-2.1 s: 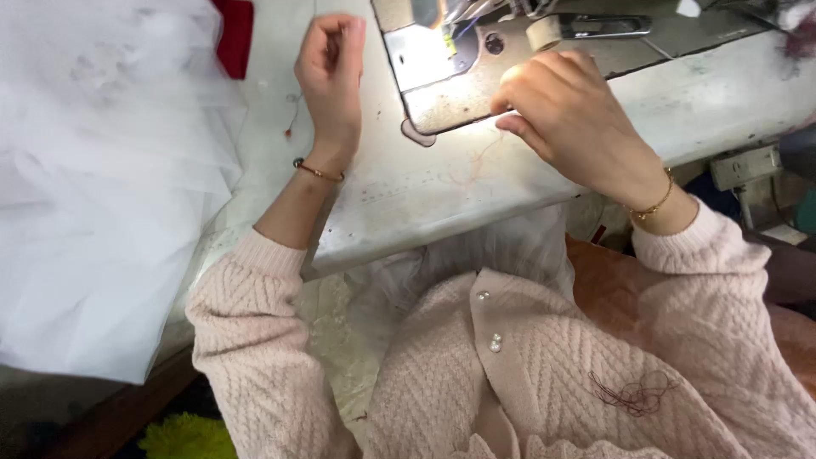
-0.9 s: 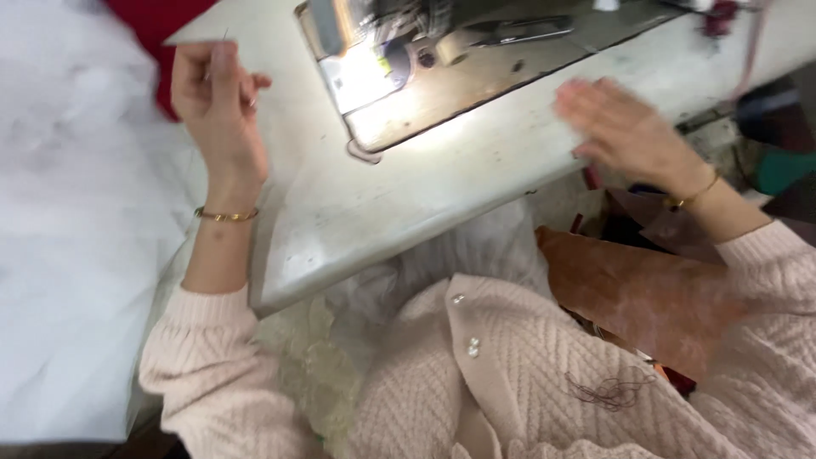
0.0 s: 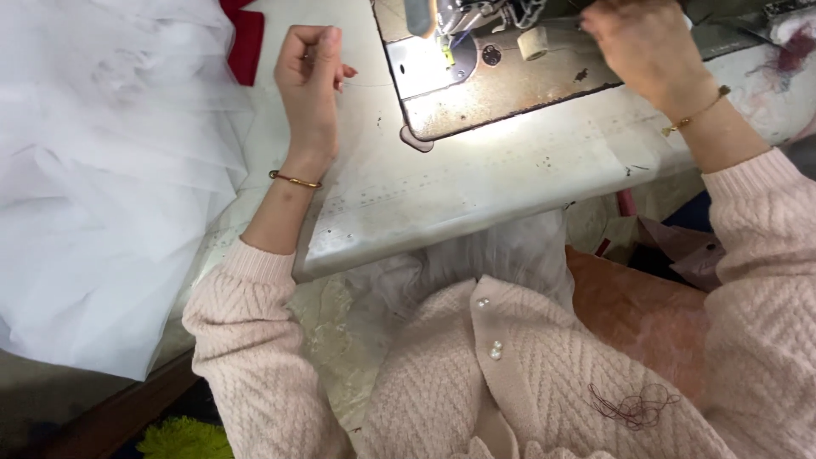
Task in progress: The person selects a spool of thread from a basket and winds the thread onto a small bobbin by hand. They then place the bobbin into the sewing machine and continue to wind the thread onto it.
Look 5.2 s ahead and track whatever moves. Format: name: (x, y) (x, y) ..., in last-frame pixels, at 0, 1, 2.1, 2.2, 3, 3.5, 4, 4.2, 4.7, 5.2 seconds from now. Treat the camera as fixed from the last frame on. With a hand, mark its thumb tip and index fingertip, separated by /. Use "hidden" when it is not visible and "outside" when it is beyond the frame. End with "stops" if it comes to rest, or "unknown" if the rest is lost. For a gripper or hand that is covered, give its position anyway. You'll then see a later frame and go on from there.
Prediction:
metal thread snips: (576, 26) (546, 119) (648, 62) (639, 54) (656, 54) stops
left hand: (333, 32)/(336, 50) (382, 56)/(374, 65) (349, 115)/(350, 122) (401, 149)/(397, 157) (433, 58)/(434, 63) (432, 41)/(433, 54) (439, 49)/(435, 56) stops
right hand: (586, 24)/(589, 25) (515, 138)/(547, 116) (635, 74)/(665, 35) (624, 66)/(638, 36) (450, 68)/(448, 71) (475, 46)/(485, 58) (489, 36)/(523, 5) (492, 34)/(515, 23) (495, 34)/(516, 17) (493, 31)/(513, 43)

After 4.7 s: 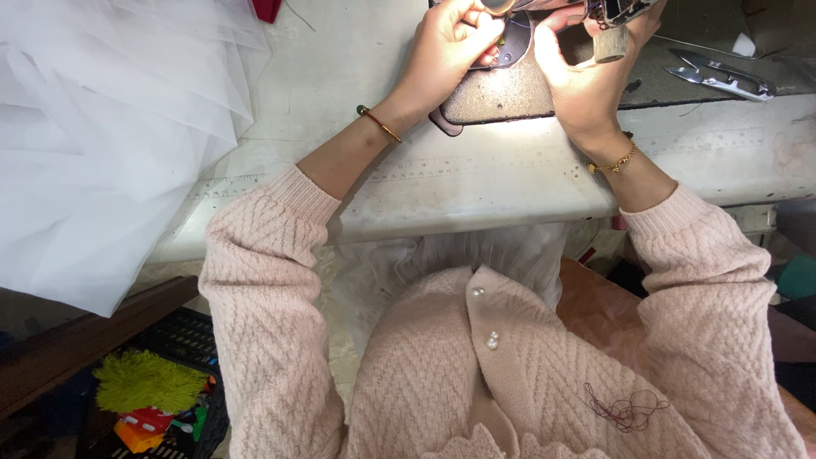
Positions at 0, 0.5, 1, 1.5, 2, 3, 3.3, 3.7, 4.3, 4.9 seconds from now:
pink plastic basket of bobbins: hidden hidden hidden hidden hidden hidden (668, 80) (574, 113) (565, 108) (562, 106)
left hand: (501, 22)/(491, 28) (502, 23)/(493, 27) (505, 24)/(494, 23) (466, 23)/(466, 36) (504, 26)/(494, 31) (490, 163)/(476, 174) (489, 160)/(485, 147) (515, 125)/(497, 89) (496, 100)/(472, 110) (492, 98)/(487, 97)
right hand: (566, 19)/(598, 5) (566, 15)/(586, 35) (526, 19)/(543, 18) (519, 29)/(525, 38) (522, 29)/(532, 32) unknown

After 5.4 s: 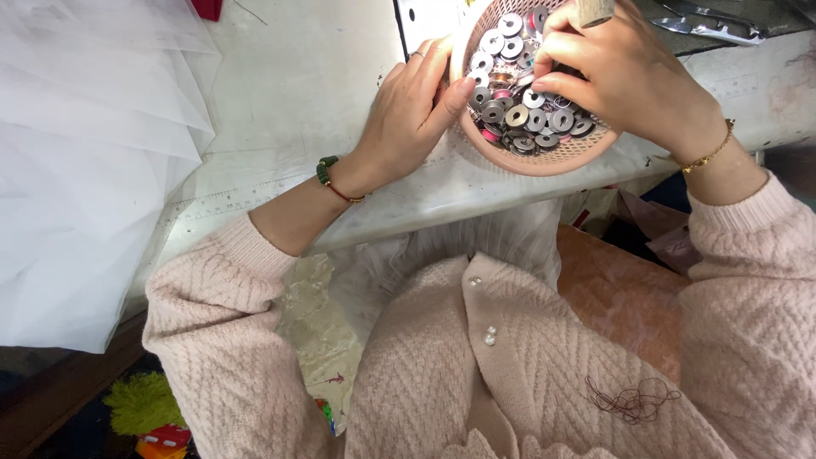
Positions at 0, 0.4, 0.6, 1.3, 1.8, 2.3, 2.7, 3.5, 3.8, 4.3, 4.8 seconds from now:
left hand: (467, 78)/(459, 77) (467, 78)/(457, 83) (466, 75)/(455, 81) (471, 70)/(461, 79) (470, 76)/(456, 82) (471, 76)/(452, 87) (472, 77)/(454, 86) (472, 80)/(446, 87) (473, 79)/(443, 89) stops
right hand: (533, 81)/(549, 74) (565, 113)/(578, 92) (530, 104)/(545, 71) (546, 126)/(526, 104) (551, 97)/(554, 83) (539, 89)/(540, 75) (513, 113)/(523, 100) (548, 86)/(564, 74) (603, 83)/(571, 95) (602, 56)/(577, 69) (553, 50)/(560, 30)

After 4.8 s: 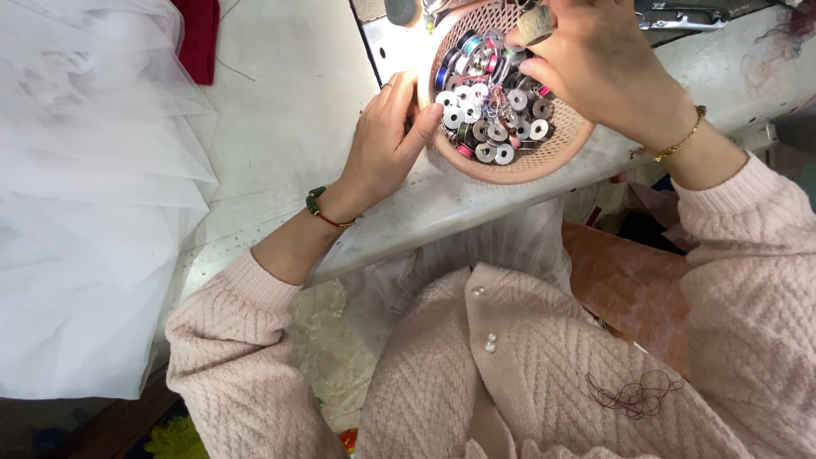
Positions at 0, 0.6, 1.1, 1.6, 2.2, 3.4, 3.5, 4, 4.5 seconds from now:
left hand: (435, 103)/(413, 118) (435, 104)/(414, 119) (436, 100)/(413, 116) (436, 101)/(414, 118) (435, 103)/(413, 117) (436, 104)/(430, 110) (436, 104)/(433, 106) (437, 107)/(438, 94) (437, 108)/(432, 105)
right hand: (515, 65)/(518, 46) (543, 59)/(554, 47) (516, 70)/(541, 70) (529, 132)/(512, 106) (521, 122)/(527, 105) (461, 132)/(463, 112) (460, 123)/(464, 109) (480, 102)/(473, 99) (511, 77)/(510, 68)

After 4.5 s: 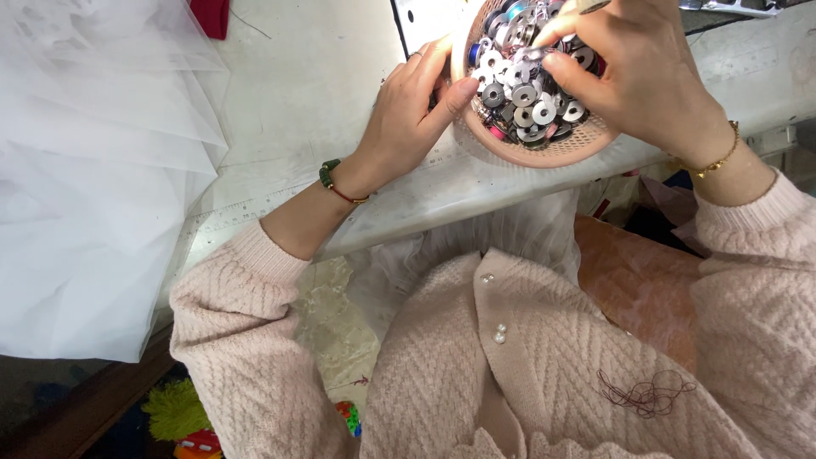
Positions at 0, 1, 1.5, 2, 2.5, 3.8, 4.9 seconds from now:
pink plastic basket of bobbins: (546, 71) (568, 39) outside (607, 48) outside stops
small metal bobbin: (535, 54) (426, 34) (428, 32) (448, 47) (451, 51) (420, 37) (413, 28)
left hand: (470, 80)/(462, 77) (425, 45)/(426, 44) (433, 47)/(422, 48) (449, 61)/(444, 54) (451, 64)/(446, 58) (426, 52)/(416, 30) (418, 40)/(416, 22)
right hand: (549, 52)/(549, 41) (566, 105)/(568, 125) outside/(623, 21) (544, 160)/(573, 124) (524, 49)/(537, 47) (509, 23)/(499, 12) (494, 35)/(500, 33)

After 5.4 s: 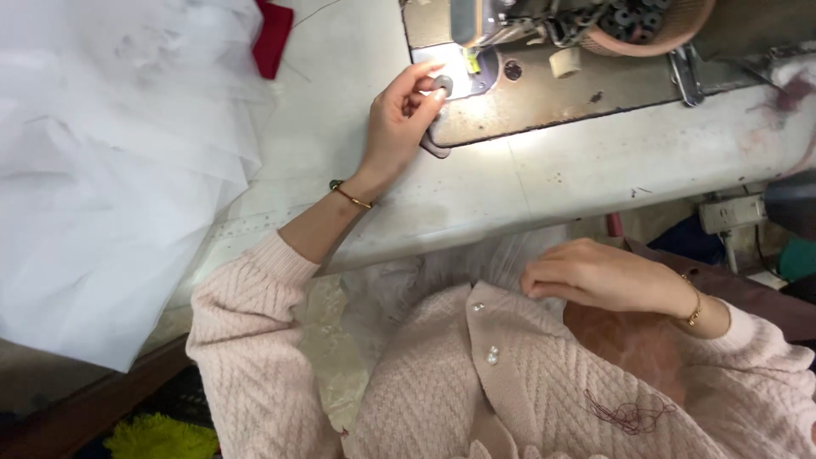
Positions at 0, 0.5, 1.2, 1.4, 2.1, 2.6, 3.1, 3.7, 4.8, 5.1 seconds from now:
small metal bobbin: (441, 85) (493, 125) (495, 111) (495, 111) (495, 119) (498, 121) (493, 113) (496, 117) (509, 143) (510, 142)
left hand: (441, 96)/(446, 71) (498, 128)/(499, 109) (482, 103)/(500, 107) (484, 103)/(500, 108) (491, 121)/(496, 109) (491, 124)/(499, 108) (483, 112)/(497, 98) (487, 116)/(503, 105) (506, 143)/(506, 123) (503, 146)/(503, 125)
right hand: (530, 291)/(534, 290) (562, 178)/(564, 173) (518, 119)/(521, 120) (521, 113)/(523, 115) (515, 107)/(518, 113) (518, 116)/(521, 119) (520, 116)/(522, 119) (523, 109)/(524, 113) (516, 122)/(522, 119) (515, 130)/(517, 131)

